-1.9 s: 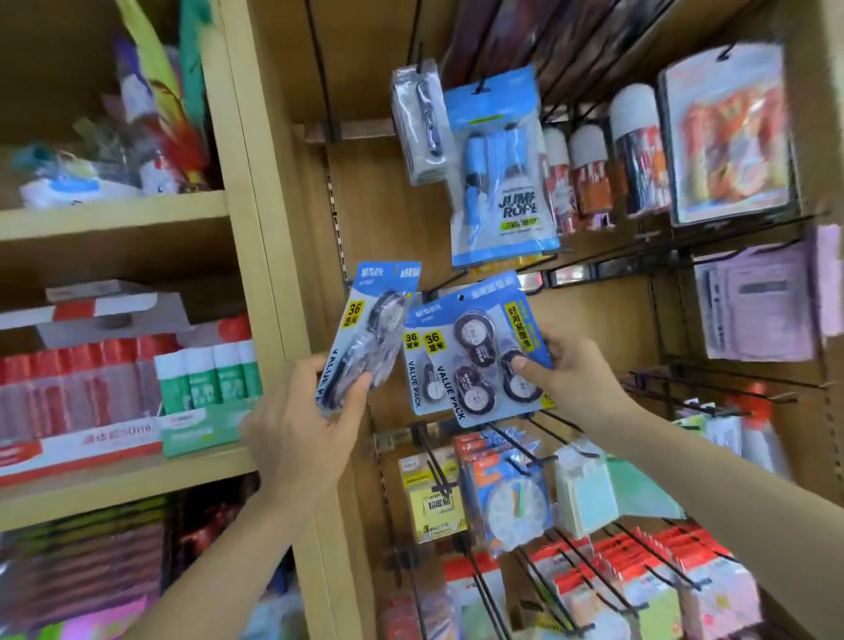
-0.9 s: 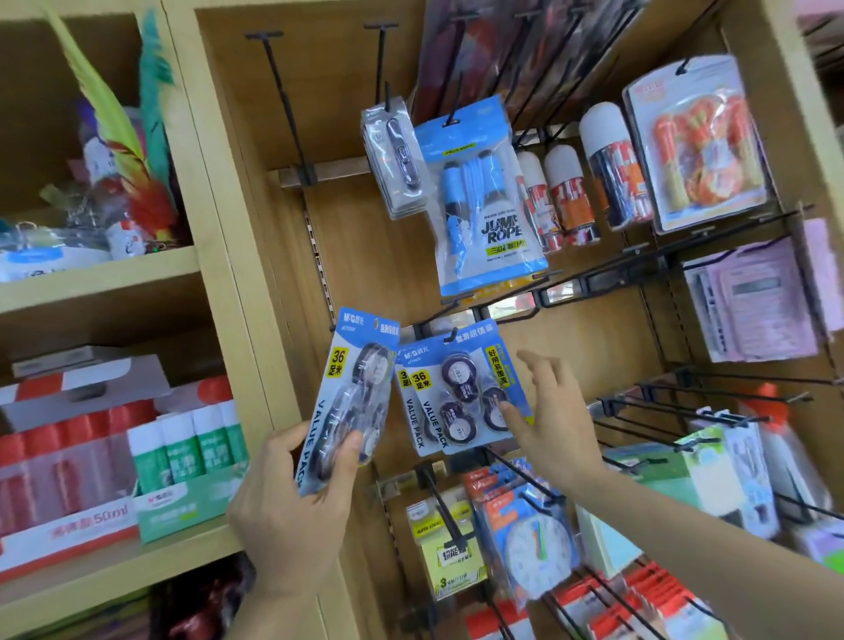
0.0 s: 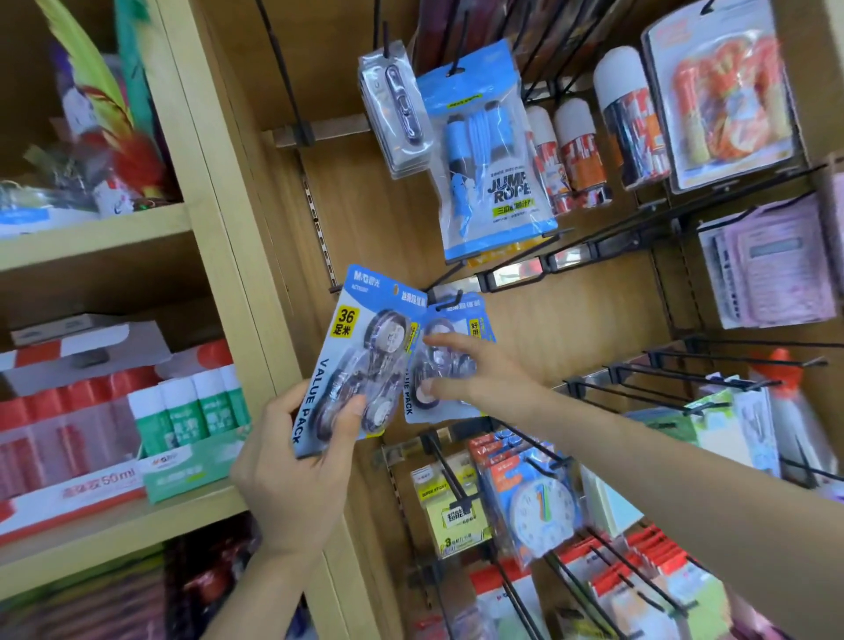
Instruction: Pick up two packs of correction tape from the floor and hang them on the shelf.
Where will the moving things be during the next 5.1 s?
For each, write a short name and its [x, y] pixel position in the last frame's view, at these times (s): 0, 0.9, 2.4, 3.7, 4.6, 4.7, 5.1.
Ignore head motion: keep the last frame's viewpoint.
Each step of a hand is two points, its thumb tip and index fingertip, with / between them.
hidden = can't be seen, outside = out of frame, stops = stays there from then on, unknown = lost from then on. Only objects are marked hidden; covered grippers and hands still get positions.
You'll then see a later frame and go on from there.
blue value pack of correction tape: [361, 362] [475, 360] [452, 361] hidden hidden hidden hidden
left hand: [352, 398]/[314, 383] [332, 409]/[335, 380] [323, 449]/[313, 387] unknown
right hand: [422, 386]/[420, 343] [505, 342]/[511, 326] [479, 364]/[504, 346] outside outside outside outside

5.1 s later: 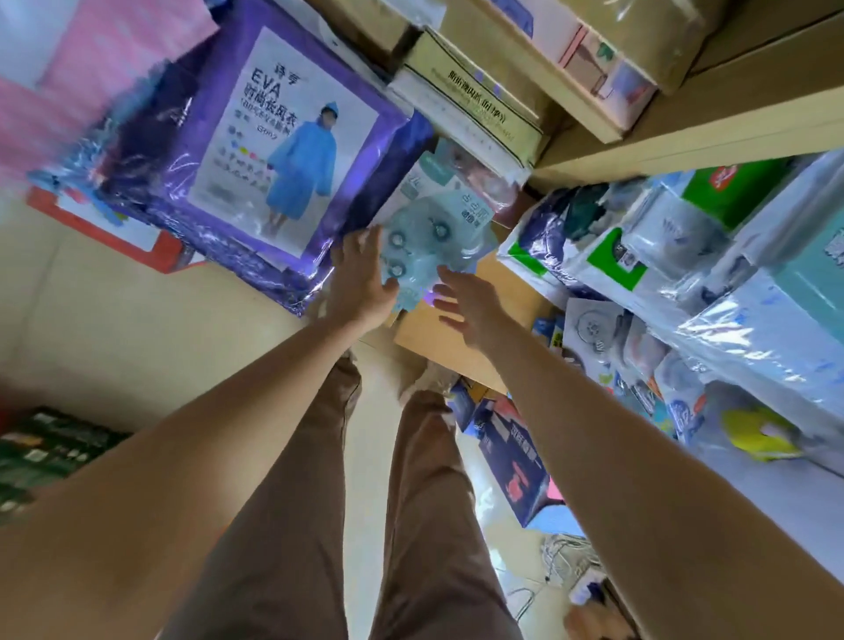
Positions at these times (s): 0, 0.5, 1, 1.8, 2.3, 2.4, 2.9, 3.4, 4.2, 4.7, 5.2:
teal three-roll tape pack: [433, 238] [493, 276] [530, 322] [599, 387] hidden hidden hidden hidden hidden hidden hidden
teal three-roll tape pack: hidden [413, 232] [440, 251] [457, 300] hidden hidden hidden hidden hidden hidden hidden
left hand: [388, 279]/[377, 230] [405, 293]/[368, 239] [436, 309]/[391, 263] [440, 340]/[413, 284] unknown
right hand: [436, 271]/[437, 279] [476, 302]/[491, 300] [508, 340]/[524, 337] [558, 392]/[577, 386] outside outside unknown

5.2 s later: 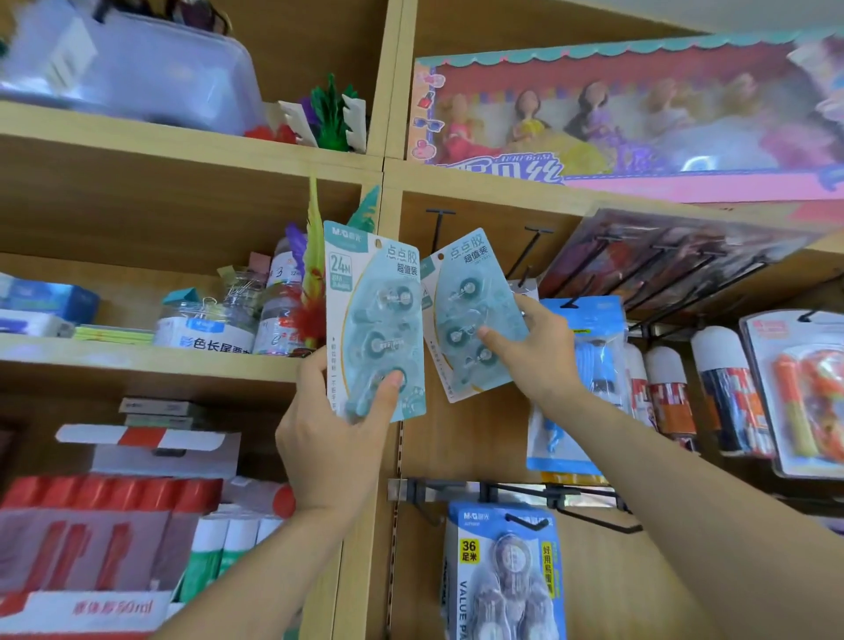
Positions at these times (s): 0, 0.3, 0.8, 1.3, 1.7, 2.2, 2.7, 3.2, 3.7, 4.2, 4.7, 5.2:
teal three-roll tape pack: [472, 314] [474, 320] [474, 312] [456, 338] [447, 367] [434, 380] [434, 380] [434, 380] [434, 380] [434, 380] hidden hidden
teal three-roll tape pack: [374, 322] [370, 321] [370, 320] [367, 322] [350, 317] [358, 320] [415, 317] [502, 339] [461, 317] [456, 321] [436, 341] [423, 359]
left hand: [394, 375]/[343, 354] [393, 371]/[339, 360] [393, 375]/[341, 363] [393, 371]/[337, 361] [382, 370]/[325, 362] [390, 370]/[335, 362] [416, 380]/[367, 353] [382, 425]/[383, 367] [381, 422]/[375, 369] [381, 424]/[376, 373] stops
right hand: [482, 327]/[493, 301] [487, 325]/[499, 289] [490, 314]/[499, 290] [475, 348]/[484, 289] [425, 379]/[427, 320] [419, 341]/[419, 331] [443, 346]/[447, 330] [515, 343]/[528, 327] [469, 318]/[482, 302] [470, 314]/[478, 295] [446, 361]/[453, 307] [425, 397]/[419, 349]

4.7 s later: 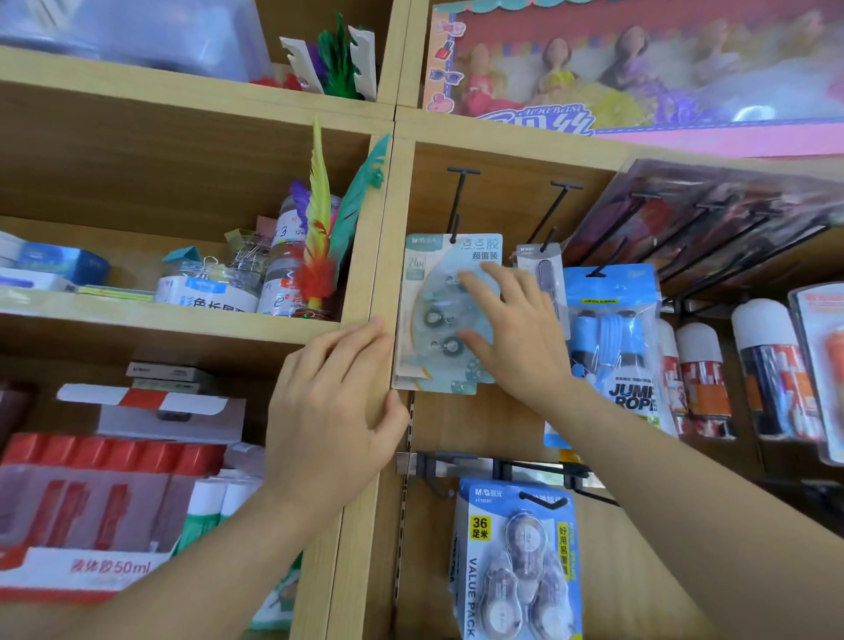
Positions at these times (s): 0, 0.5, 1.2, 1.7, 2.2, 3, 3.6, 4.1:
teal three-roll tape pack: [450, 307] [435, 329] [443, 334] stops
left hand: [387, 390]/[382, 336] [386, 390]/[382, 339] [387, 391]/[381, 345] outside unknown
right hand: [460, 329]/[469, 270] [437, 368]/[432, 319] [485, 392]/[478, 369] outside unknown

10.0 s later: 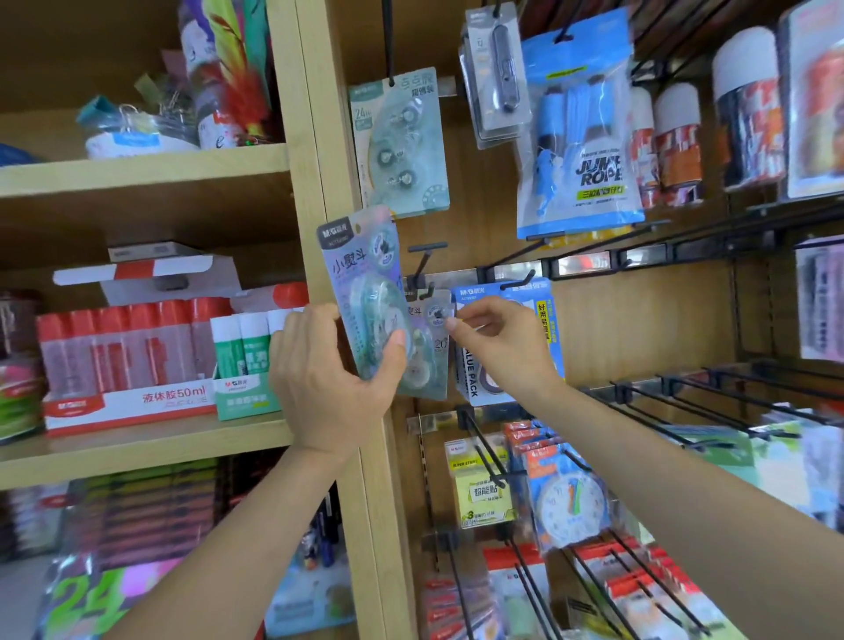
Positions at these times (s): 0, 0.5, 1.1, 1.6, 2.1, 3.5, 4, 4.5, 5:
holographic correction tape pack: [368, 293] [391, 302] [477, 336] [453, 336] [449, 339] [424, 342] [424, 342] hidden hidden
left hand: [394, 325]/[346, 328] [401, 331]/[367, 336] [370, 333]/[343, 269] [367, 333]/[346, 275] [368, 336]/[350, 279] [379, 374]/[361, 305] outside outside unknown
right hand: [449, 319]/[460, 317] [416, 315]/[404, 292] [480, 343]/[488, 328] [460, 336]/[461, 323] [454, 339]/[471, 309] [504, 409]/[497, 393] outside outside outside

